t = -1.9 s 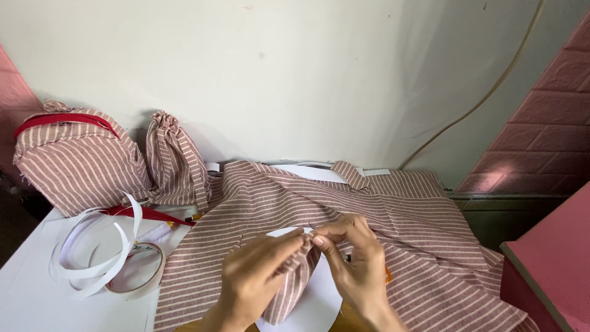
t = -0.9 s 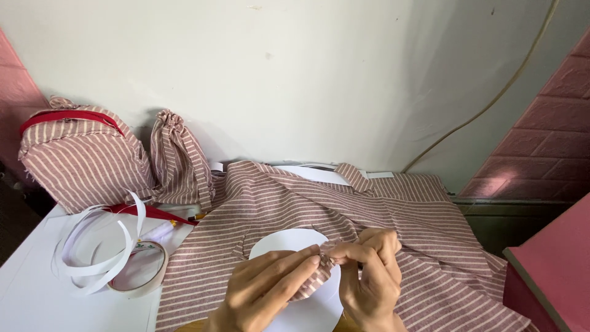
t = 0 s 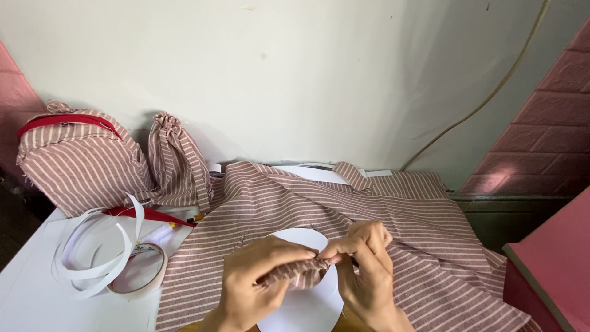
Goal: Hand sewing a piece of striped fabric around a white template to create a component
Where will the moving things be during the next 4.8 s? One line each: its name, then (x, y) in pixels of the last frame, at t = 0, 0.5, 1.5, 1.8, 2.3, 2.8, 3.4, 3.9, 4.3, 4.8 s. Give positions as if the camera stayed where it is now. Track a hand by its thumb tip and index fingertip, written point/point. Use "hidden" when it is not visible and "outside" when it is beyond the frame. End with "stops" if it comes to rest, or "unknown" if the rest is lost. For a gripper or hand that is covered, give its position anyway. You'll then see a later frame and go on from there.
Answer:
small striped fabric piece: (301, 273) (291, 294) (293, 290) (296, 292) (307, 283) (318, 262) (309, 265) (287, 291) stops
left hand: (300, 261)/(304, 253) (310, 260)/(312, 256) (304, 250)/(304, 237) (302, 253)/(297, 237) (323, 271)/(317, 254) (314, 268)/(312, 266) (296, 257)/(307, 254) (304, 250)/(303, 250) (303, 254)/(304, 239) (302, 251)/(303, 236)
right hand: (330, 247)/(326, 251) (321, 254)/(317, 252) (318, 244)/(318, 237) (314, 242)/(313, 227) (328, 244)/(324, 244) (335, 243)/(330, 252) (330, 249)/(326, 251) (316, 250)/(315, 242) (316, 249)/(318, 241) (312, 245)/(316, 236)

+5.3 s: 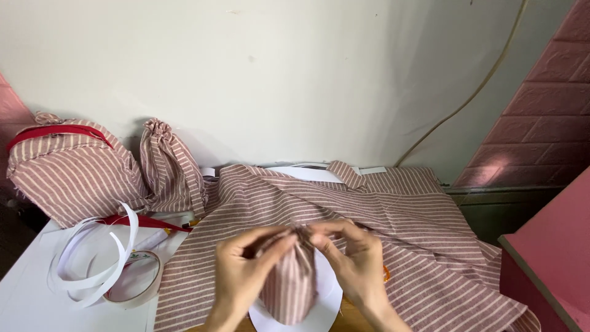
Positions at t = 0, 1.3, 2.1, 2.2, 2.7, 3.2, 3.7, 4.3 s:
small striped fabric piece: (289, 279) (283, 317) (291, 288) (286, 288) (303, 298) (312, 324) (317, 324) (303, 311)
left hand: (289, 245)/(286, 230) (309, 284)/(311, 273) (287, 245)/(283, 232) (288, 240)/(279, 229) (283, 261)/(272, 240) (307, 282)/(293, 244) (299, 271)/(290, 270) (287, 266)/(283, 254)
right hand: (313, 240)/(311, 228) (316, 224)/(308, 234) (334, 209)/(310, 236) (311, 261)/(303, 252) (339, 270)/(333, 267) (348, 297)/(341, 292) (352, 295)/(342, 291) (352, 283)/(350, 268)

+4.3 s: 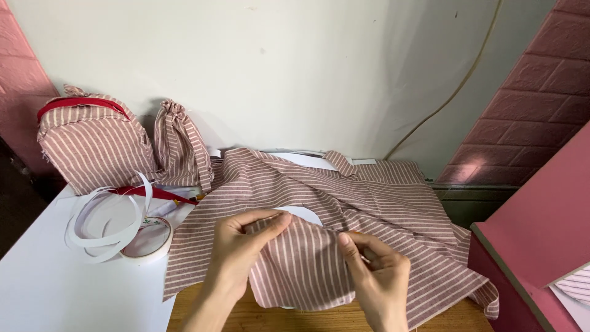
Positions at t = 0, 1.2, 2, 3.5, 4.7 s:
small striped fabric piece: (300, 264) (309, 269) (303, 264) (277, 300) (302, 293)
left hand: (288, 225)/(284, 216) (304, 259)/(308, 231) (299, 239)/(296, 228) (282, 272)/(276, 250) (306, 268)/(311, 259)
right hand: (342, 243)/(340, 233) (339, 256)/(333, 250) (339, 247)/(336, 242) (305, 300)/(310, 294) (332, 251)/(326, 251)

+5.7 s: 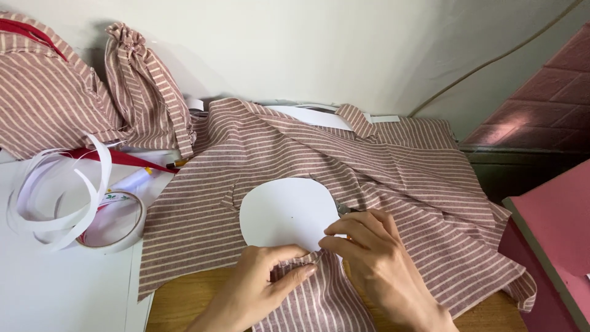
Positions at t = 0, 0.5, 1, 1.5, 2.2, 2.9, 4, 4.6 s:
small striped fabric piece: (313, 300) (315, 304) (315, 302) (307, 304) (302, 299) (301, 295) stops
sewing needle: hidden hidden hidden hidden hidden (330, 254) (309, 250) (305, 250)
left hand: (316, 270)/(321, 261) (319, 271)/(324, 276) (319, 270)/(320, 282) (315, 270)/(324, 261) (317, 268)/(321, 271) (313, 256)/(319, 251) (305, 245)/(309, 240) (301, 243)/(304, 244)
right hand: (341, 247)/(322, 244) (342, 249)/(322, 255) (333, 254)/(321, 251) (326, 297)/(315, 273) (345, 331)/(322, 299) (338, 253)/(335, 248) (307, 263)/(309, 252) (304, 266)/(305, 267)

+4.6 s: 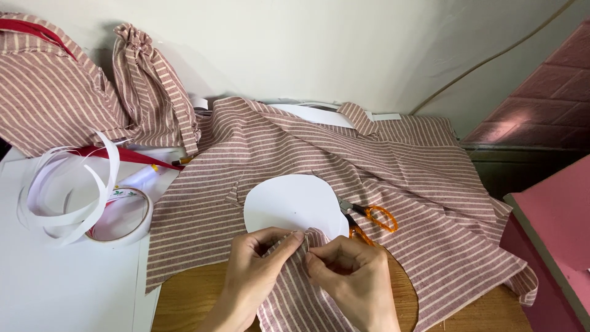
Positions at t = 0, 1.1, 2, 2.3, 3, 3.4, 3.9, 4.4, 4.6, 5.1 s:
small striped fabric piece: (299, 290) (300, 291) (302, 289) (309, 290) (315, 287) (318, 295) (317, 296) (315, 298) (317, 293) (319, 291)
left hand: (303, 238)/(306, 239) (303, 235)/(308, 238) (302, 238)/(306, 234) (316, 251)/(319, 238) (313, 248)/(316, 239) (318, 255)/(324, 243) (315, 256)/(316, 255) (319, 260)/(318, 251) (317, 258)/(314, 242) (324, 265)/(319, 268)
right hand: (306, 260)/(306, 261) (308, 262)/(310, 266) (312, 257)/(309, 249) (322, 237)/(316, 226) (324, 261)/(326, 257) (316, 236)/(315, 224) (304, 252)/(296, 243) (294, 224)/(296, 225) (299, 208)/(300, 214) (311, 196)/(312, 202)

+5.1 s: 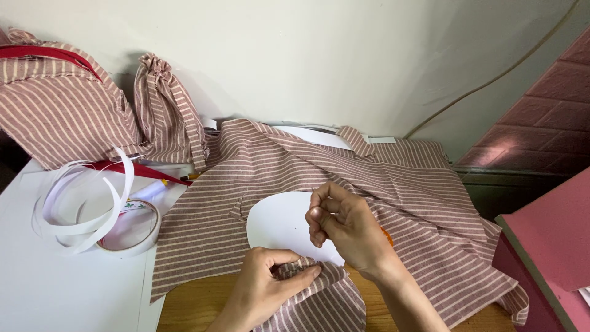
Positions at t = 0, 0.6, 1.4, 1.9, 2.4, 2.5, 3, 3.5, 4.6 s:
small striped fabric piece: (319, 300) (309, 295) (301, 295) (302, 296) (302, 293) (301, 293) (305, 296) (314, 300) (324, 299)
left hand: (323, 274)/(319, 278) (314, 267)/(317, 249) (305, 250)/(308, 247) (307, 252)/(312, 250) (307, 250)/(311, 259) (308, 249)/(312, 254) (308, 259)/(311, 249) (316, 260)/(317, 257) (328, 273)/(329, 262)
right hand: (313, 209)/(313, 214) (333, 258)/(332, 254) (310, 261)/(312, 248) (309, 263)/(310, 249) (314, 259)/(332, 258) (315, 260)/(336, 264) (318, 255)/(346, 269) (318, 252)/(316, 247) (338, 219)/(327, 218)

